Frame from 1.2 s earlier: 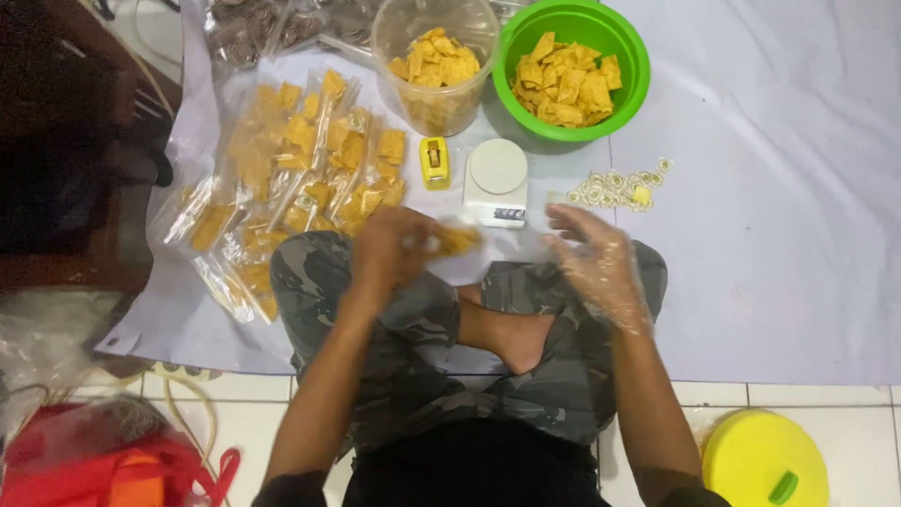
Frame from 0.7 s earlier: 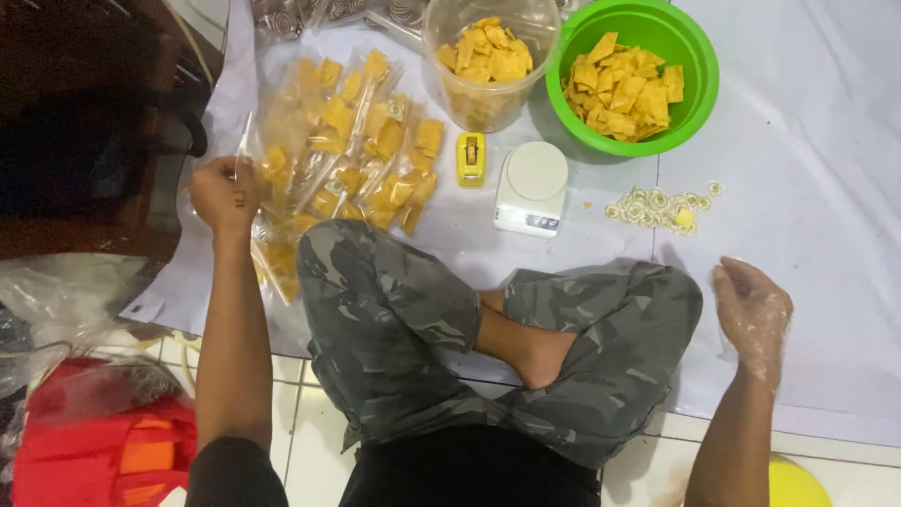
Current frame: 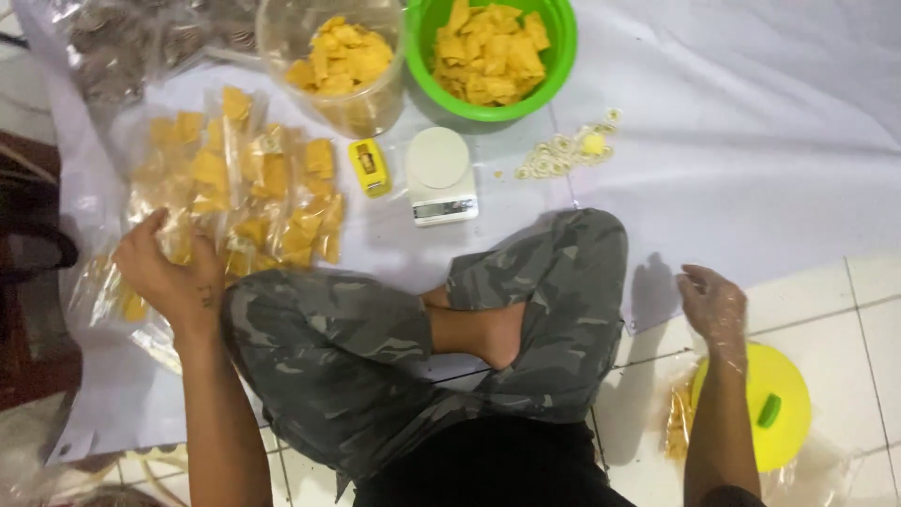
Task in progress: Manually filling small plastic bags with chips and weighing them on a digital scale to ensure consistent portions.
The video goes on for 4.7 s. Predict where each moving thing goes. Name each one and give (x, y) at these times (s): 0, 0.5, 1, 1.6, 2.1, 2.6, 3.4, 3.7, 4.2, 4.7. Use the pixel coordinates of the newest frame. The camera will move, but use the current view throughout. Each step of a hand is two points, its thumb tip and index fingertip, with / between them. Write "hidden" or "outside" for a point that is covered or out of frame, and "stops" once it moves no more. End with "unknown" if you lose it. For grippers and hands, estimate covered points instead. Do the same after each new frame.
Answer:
large white sheet: (746, 134) (746, 134) (746, 134) (777, 77) (761, 94) (768, 102) stops
pile of round label stickers: (566, 152) (566, 152) (566, 152) (566, 152) (566, 152) (566, 152) (566, 152) (566, 152) (566, 152) (513, 166)
small yellow-backed sticker: hidden hidden hidden hidden hidden hidden (752, 193) (673, 181) (545, 160) (510, 170)
left hand: (189, 235)/(161, 215) (238, 243)/(228, 231) (223, 276)/(212, 267) (233, 242)/(226, 231) (231, 240)/(225, 226) (230, 244)/(221, 230) (232, 250)/(221, 236) (233, 249)/(221, 239) (231, 247)/(224, 237) (245, 246)/(235, 232)
right hand: (680, 277)/(684, 267) (670, 286)/(673, 275) (615, 171)/(617, 159) (581, 112)/(588, 89) (615, 131)/(638, 120) (671, 124)/(689, 120) (743, 184)/(769, 196) (723, 195)/(730, 194) (564, 142)/(558, 137) (507, 170)/(516, 132)

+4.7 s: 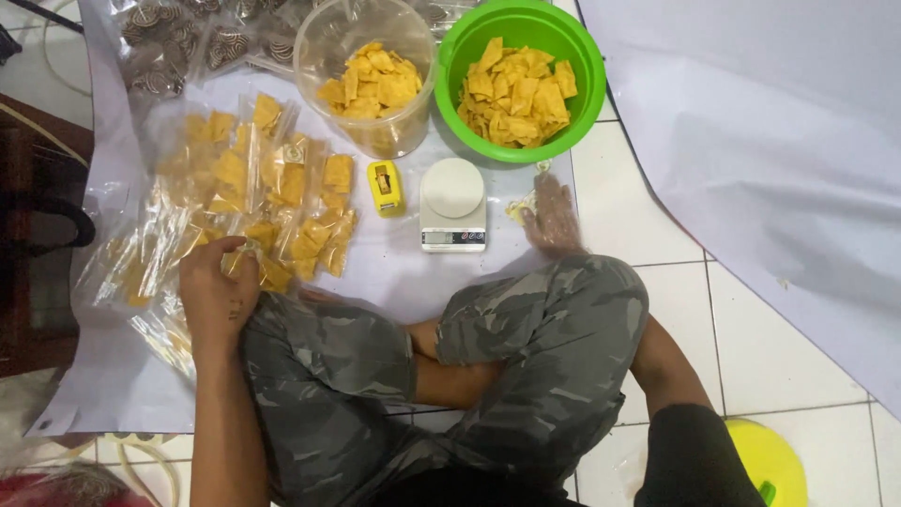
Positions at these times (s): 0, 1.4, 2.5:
right hand: (521, 212)/(535, 176) (527, 95)/(536, 91) (532, 85)/(531, 77)

